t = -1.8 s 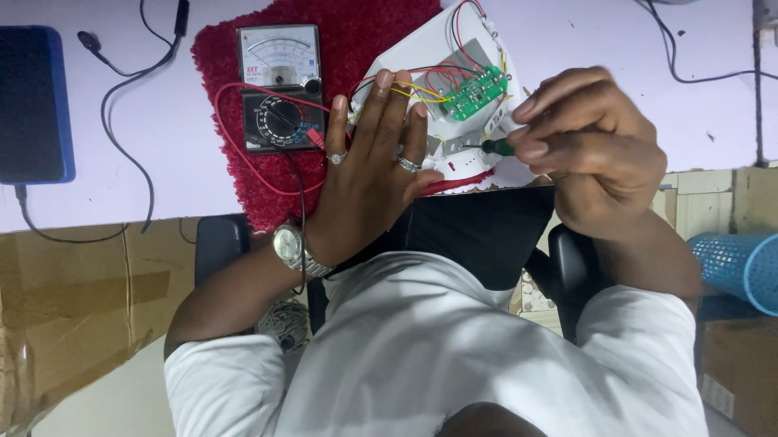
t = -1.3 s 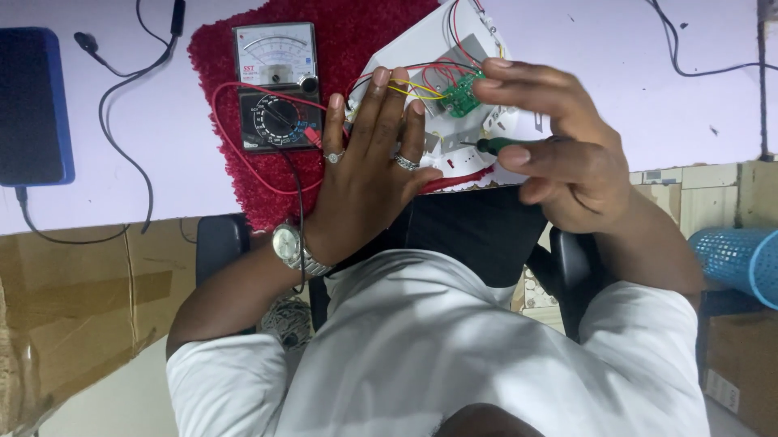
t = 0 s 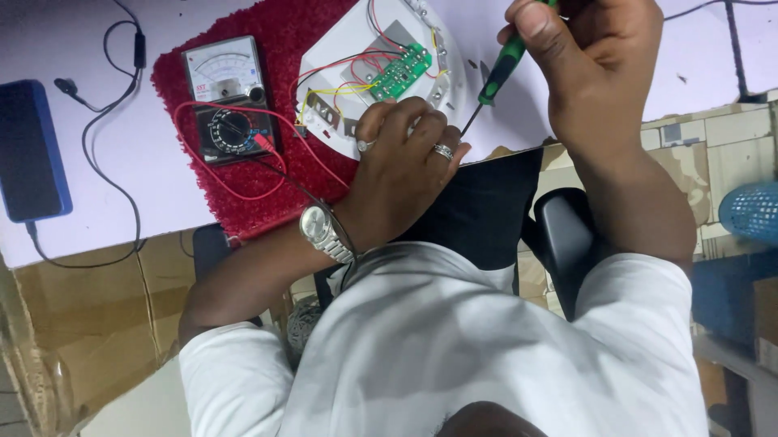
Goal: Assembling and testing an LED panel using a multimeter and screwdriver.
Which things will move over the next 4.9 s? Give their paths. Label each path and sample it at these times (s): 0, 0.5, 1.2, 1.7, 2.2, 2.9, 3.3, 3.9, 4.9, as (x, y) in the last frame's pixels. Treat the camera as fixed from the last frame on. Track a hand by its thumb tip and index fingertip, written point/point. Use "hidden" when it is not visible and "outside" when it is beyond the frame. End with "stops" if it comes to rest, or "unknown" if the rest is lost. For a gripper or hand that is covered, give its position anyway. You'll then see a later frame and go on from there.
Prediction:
green-handled screwdriver: (500, 73) (542, 64) (520, 20) stops
red multimeter test lead: (261, 110) (261, 110) (261, 110) (261, 110) (261, 110) (261, 110) (261, 110) (261, 110) (316, 120)
left hand: (466, 147)/(445, 140) (495, 116)/(491, 112) (402, 149)/(394, 124) (384, 126)/(393, 107) (382, 115)/(390, 108) (392, 118)/(389, 109) (381, 116)/(388, 110) (382, 117)/(387, 110) (372, 219)/(379, 190)
right hand: (523, 5)/(530, 9) (537, 2)/(548, 20) (427, 131)/(447, 114) (397, 119)/(413, 112) (397, 119)/(413, 101) (401, 115)/(419, 109) (416, 133)/(437, 140) (429, 124)/(455, 152) (384, 231)/(386, 236)

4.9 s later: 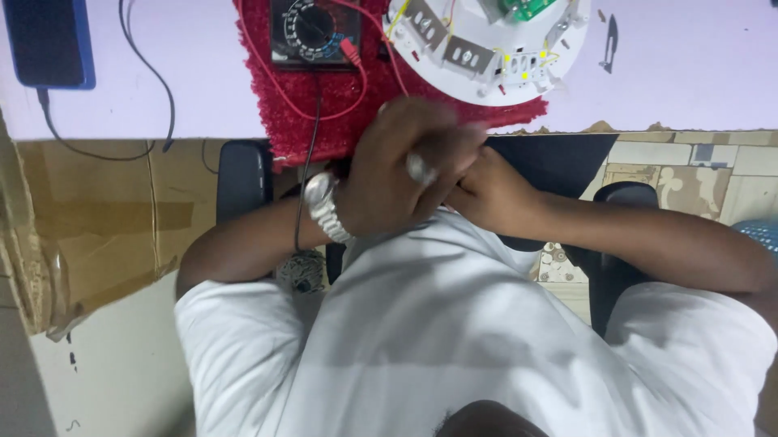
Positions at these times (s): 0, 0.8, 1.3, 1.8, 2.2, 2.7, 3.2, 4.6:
red multimeter test lead: (387, 42) (443, 54) (413, 62) (424, 28) (415, 30) (401, 24) (396, 24) (390, 34)
black multimeter test lead: (306, 164) (306, 164) (306, 164) (342, 142) (355, 138) (371, 124) stops
left hand: (461, 169)/(480, 137) (412, 210)/(409, 216) (440, 147)/(446, 146) (472, 167)/(501, 160) (497, 207)/(507, 181) (494, 78)/(495, 78) (497, 75)/(498, 72) (502, 71)/(502, 72)
right hand: (439, 186)/(440, 193) (521, 135)/(523, 134) (517, 158)/(515, 150) (566, 136)/(556, 129) (550, 131)/(548, 135) (517, 160)/(502, 169) (523, 152)/(511, 160) (549, 90)/(556, 114)

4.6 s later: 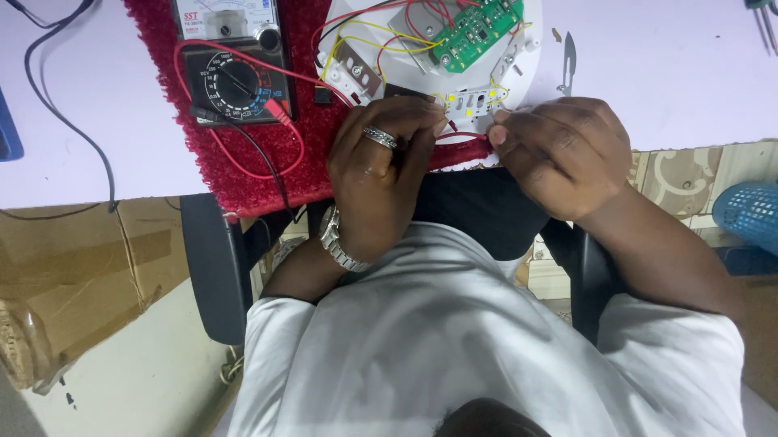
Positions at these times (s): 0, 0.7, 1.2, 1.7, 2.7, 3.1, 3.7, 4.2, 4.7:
red multimeter test lead: (316, 81) (315, 84) (324, 98) (319, 89) (297, 63) stops
left hand: (440, 116)/(438, 120) (445, 157)/(442, 156) (480, 235)/(473, 230) (463, 208)/(478, 188) (434, 141)/(433, 142) (435, 137)/(434, 136) (435, 141)/(433, 131) (433, 144)/(435, 131) (441, 163)/(436, 159)
right hand: (497, 125)/(507, 150) (501, 150)/(502, 170) (494, 212)/(488, 224) (489, 207)/(478, 208) (515, 153)/(519, 151) (506, 138)/(526, 158) (506, 128)/(512, 156) (502, 121)/(506, 145) (469, 204)/(476, 204)

